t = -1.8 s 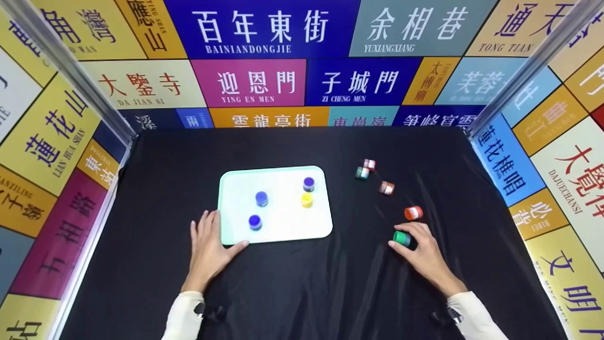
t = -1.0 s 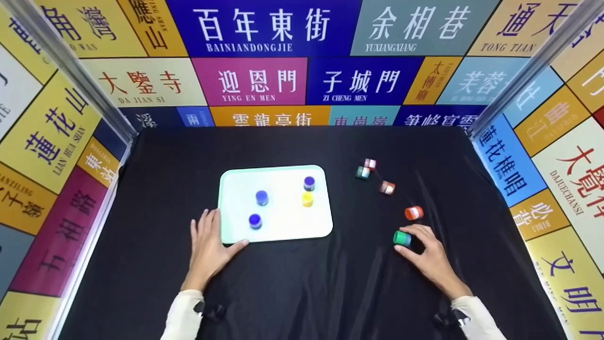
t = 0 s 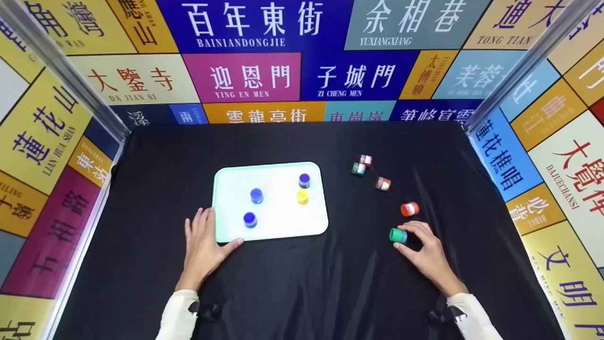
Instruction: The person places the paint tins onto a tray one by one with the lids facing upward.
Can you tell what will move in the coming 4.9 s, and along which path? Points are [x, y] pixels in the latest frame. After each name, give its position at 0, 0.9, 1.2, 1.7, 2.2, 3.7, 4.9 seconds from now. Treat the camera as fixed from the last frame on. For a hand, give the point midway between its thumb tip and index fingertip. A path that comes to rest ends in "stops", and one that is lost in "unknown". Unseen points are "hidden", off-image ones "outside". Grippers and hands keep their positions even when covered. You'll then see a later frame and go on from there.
light green paint tin: [398, 235] [398, 234] [395, 234] [384, 229] [362, 220] [305, 220] [284, 219]
right hand: [402, 232] [403, 231] [400, 232] [389, 226] [366, 218] [310, 218] [288, 215]

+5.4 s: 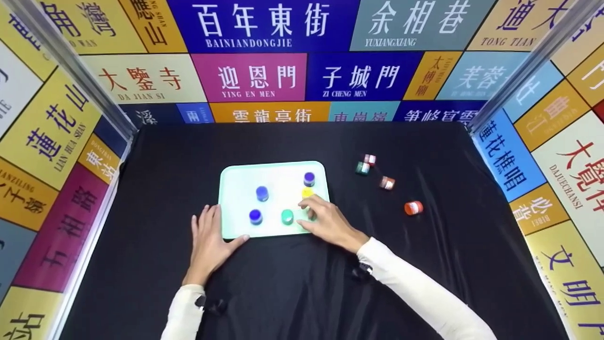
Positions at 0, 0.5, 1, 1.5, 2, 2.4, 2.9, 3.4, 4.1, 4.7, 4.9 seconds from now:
orange paint tin: [413, 208] [413, 208] [413, 208] [413, 208] [413, 208] [413, 208] [412, 207] [415, 207] [404, 206] [385, 207] [379, 208]
right hand: [304, 211] [321, 208] [348, 202] [375, 201] [395, 197] [404, 199] [410, 201] [417, 202] [408, 203] [389, 203] [383, 204]

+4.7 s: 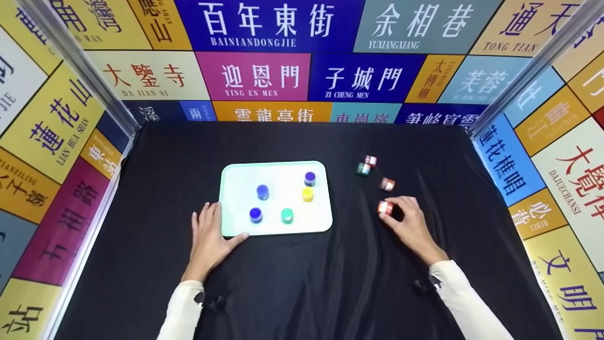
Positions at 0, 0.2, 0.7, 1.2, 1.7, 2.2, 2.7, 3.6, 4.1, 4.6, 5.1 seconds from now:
orange paint tin: [385, 208] [379, 209] [367, 207] [356, 207] [344, 208] [334, 210] [326, 210] [319, 211] stops
right hand: [388, 204] [383, 205] [370, 204] [361, 204] [347, 205] [337, 207] [329, 208] [322, 207] stops

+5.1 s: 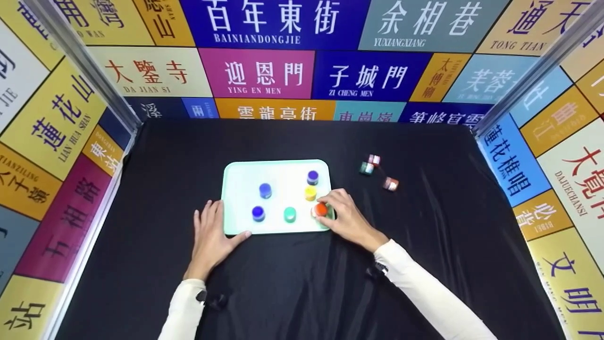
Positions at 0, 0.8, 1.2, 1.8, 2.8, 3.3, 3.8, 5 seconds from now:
brown paint tin: [391, 184] [391, 184] [391, 184] [391, 184] [391, 184] [391, 184] [390, 184] [358, 183]
right hand: [323, 207] [326, 207] [338, 204] [357, 198] [386, 185] [392, 182] [392, 180] [362, 180]

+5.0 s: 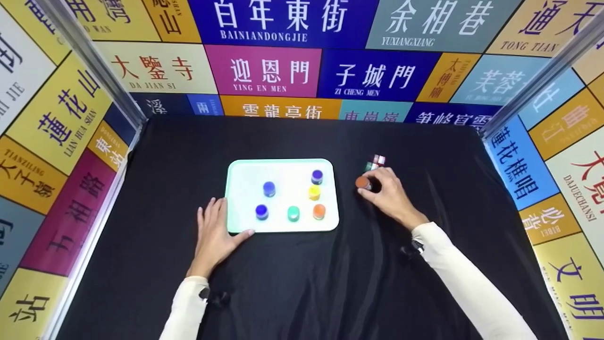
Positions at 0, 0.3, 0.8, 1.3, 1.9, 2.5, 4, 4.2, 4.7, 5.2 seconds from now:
brown paint tin: [362, 183] [350, 183] [330, 184] [310, 185] [295, 187] [289, 189] stops
right hand: [366, 180] [353, 180] [334, 182] [313, 184] [300, 185] [295, 186] [359, 172] [367, 172] [375, 169] [372, 165]

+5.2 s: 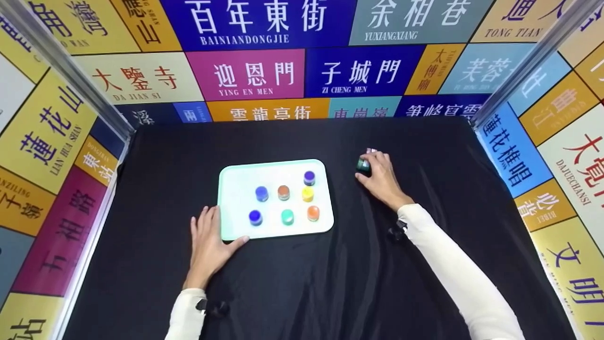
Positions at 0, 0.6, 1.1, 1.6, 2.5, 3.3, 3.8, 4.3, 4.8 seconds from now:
dark green paint tin: [363, 165] [361, 166] [356, 166] [343, 162] [317, 161] [288, 169] [274, 171] [270, 172] [268, 176]
right hand: [364, 162] [364, 162] [360, 162] [347, 160] [322, 159] [292, 166] [278, 168] [274, 169] [272, 173]

